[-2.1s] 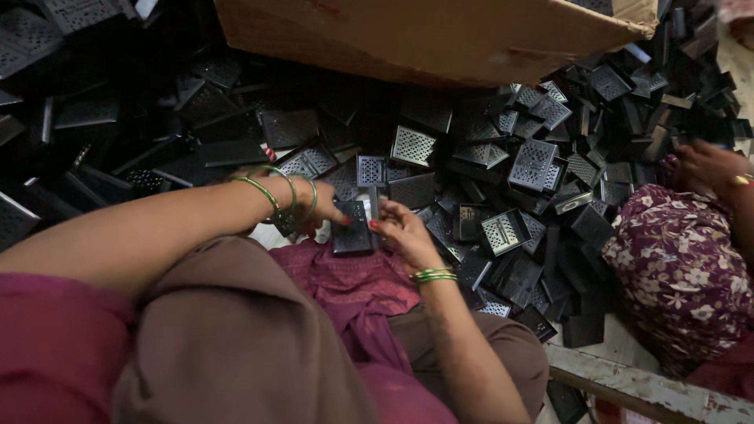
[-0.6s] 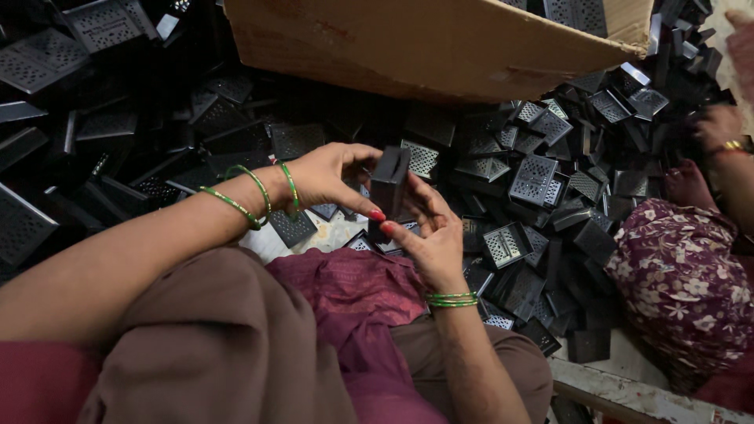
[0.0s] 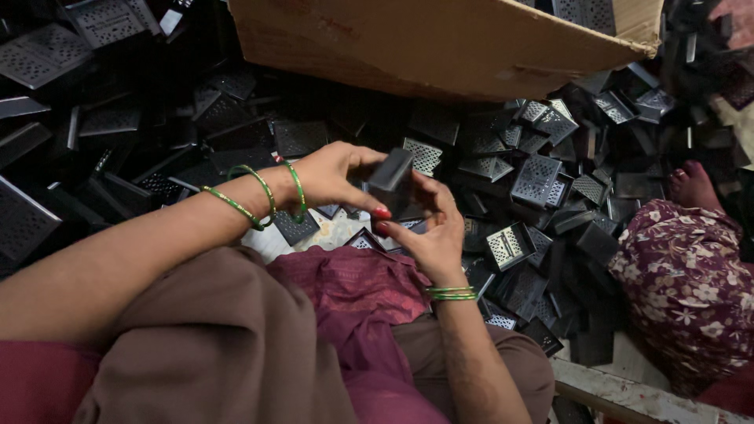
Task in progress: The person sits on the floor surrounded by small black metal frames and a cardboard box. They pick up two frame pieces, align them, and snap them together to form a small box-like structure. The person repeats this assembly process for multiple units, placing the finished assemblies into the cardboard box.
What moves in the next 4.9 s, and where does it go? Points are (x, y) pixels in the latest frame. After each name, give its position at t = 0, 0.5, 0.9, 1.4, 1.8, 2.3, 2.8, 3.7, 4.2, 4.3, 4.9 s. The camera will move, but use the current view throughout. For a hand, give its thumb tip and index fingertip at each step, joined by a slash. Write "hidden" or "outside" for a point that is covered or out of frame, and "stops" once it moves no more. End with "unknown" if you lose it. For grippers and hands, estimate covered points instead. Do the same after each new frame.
black perforated frame piece: (384, 183) (392, 212) (398, 161) hidden hidden hidden hidden hidden hidden hidden hidden
black perforated frame piece: (398, 186) (397, 200) (405, 154) hidden hidden hidden hidden hidden hidden hidden hidden
black perforated frame piece: (316, 175) (316, 175) (316, 175) (316, 175) (317, 168) (280, 96) (422, 185) (408, 199) (408, 201) (409, 201) (415, 210)
black perforated frame piece: (296, 225) (296, 225) (296, 225) (296, 225) (281, 222) (314, 205) (442, 187) (418, 202) stops
left hand: (380, 212)/(397, 181) (378, 201)/(381, 182) (378, 193)/(372, 163) (310, 204)/(294, 165) (307, 193)/(293, 154) (306, 115)/(272, 64) (423, 200)/(407, 169) (411, 204)/(424, 158) (408, 205)/(426, 158) (409, 204)/(427, 157) (409, 194)/(412, 176)
right hand: (381, 224)/(415, 175) (409, 207)/(411, 186) (408, 188)/(423, 163) unknown

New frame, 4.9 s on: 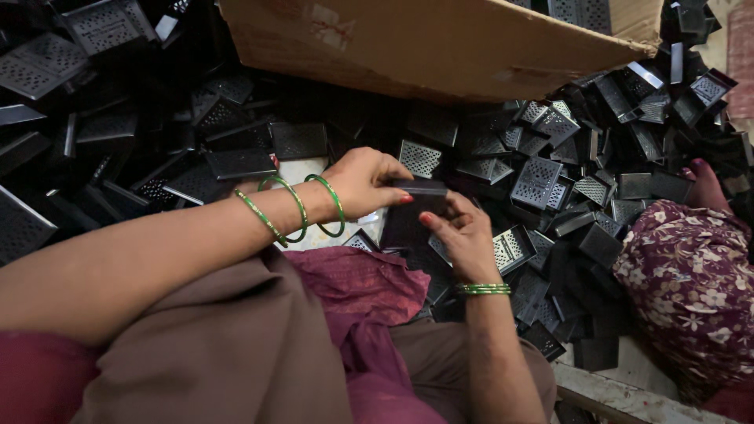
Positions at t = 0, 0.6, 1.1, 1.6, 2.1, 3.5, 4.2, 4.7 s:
black perforated frame piece: (412, 214) (430, 165) hidden hidden hidden hidden hidden hidden
black perforated frame piece: (418, 204) (440, 158) hidden hidden hidden hidden hidden hidden
black perforated frame piece: hidden hidden (207, 108) (207, 108) (218, 114) (424, 204) (434, 210) (434, 215)
black perforated frame piece: (418, 159) (418, 159) (418, 159) (419, 160) (419, 162) (449, 201) (458, 203) (459, 211)
left hand: (406, 198)/(409, 180) (380, 195)/(370, 163) (251, 149)/(253, 129) (228, 145)/(229, 136) (228, 142)/(228, 134) (421, 233)/(417, 156) (424, 244)/(443, 173) (424, 256)/(448, 180)
right hand: (423, 215)/(436, 185) (427, 202)/(453, 182) (619, 15)/(630, 4) (407, 140)/(435, 107) (419, 192)/(444, 169) (450, 237)/(436, 194) (431, 255)/(457, 186) (429, 261)/(460, 191)

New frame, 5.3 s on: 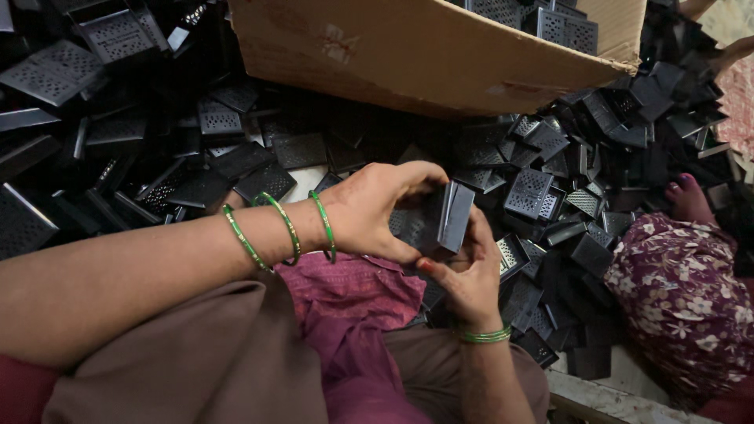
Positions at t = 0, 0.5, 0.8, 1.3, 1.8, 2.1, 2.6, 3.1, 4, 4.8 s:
black perforated frame piece: (424, 219) (429, 223) (428, 220) (430, 223) (436, 225) (447, 228) (453, 207) (409, 205) (394, 223) hidden
black perforated frame piece: (454, 218) (461, 225) (457, 222) (462, 227) (477, 227) (474, 227) (475, 201) (421, 203) (404, 221) hidden
left hand: (415, 256)/(444, 185) (419, 265)/(458, 185) (420, 256)/(453, 180) (419, 260)/(460, 182) (426, 260)/(461, 184) (432, 265)/(464, 191) (445, 242)/(464, 154) (426, 179)/(394, 174) (429, 178)/(388, 182) (269, 186)/(252, 156)
right hand: (421, 266)/(454, 199) (423, 270)/(457, 205) (417, 263)/(449, 202) (415, 266)/(454, 199) (435, 271)/(492, 196) (441, 274)/(487, 193) (463, 243)/(463, 206) (387, 234)/(391, 212) (410, 228)/(399, 222) (581, 52)/(589, 40)

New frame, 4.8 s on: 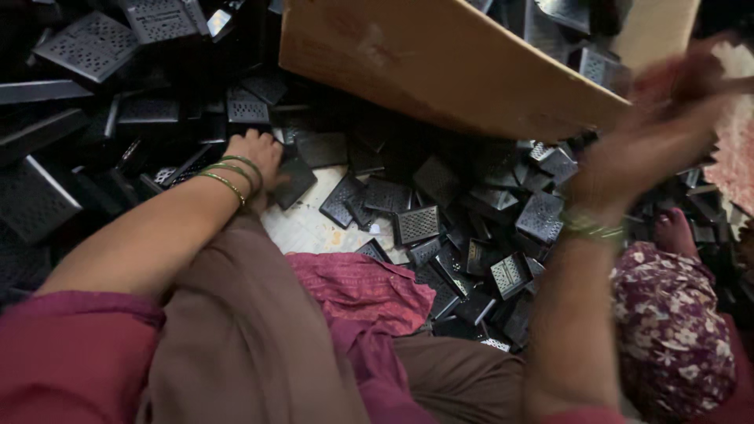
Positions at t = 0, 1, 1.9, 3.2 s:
black perforated frame piece: (510, 274) (510, 274) (473, 246) (505, 255)
black perforated frame piece: hidden hidden (391, 208) (475, 248)
left hand: (289, 183)/(273, 151) (422, 170)/(415, 144) (393, 228)/(376, 186) (493, 227)/(485, 197)
right hand: (624, 93)/(632, 82) (464, 272)/(494, 253) (473, 246)/(488, 223) (502, 243)/(515, 215)

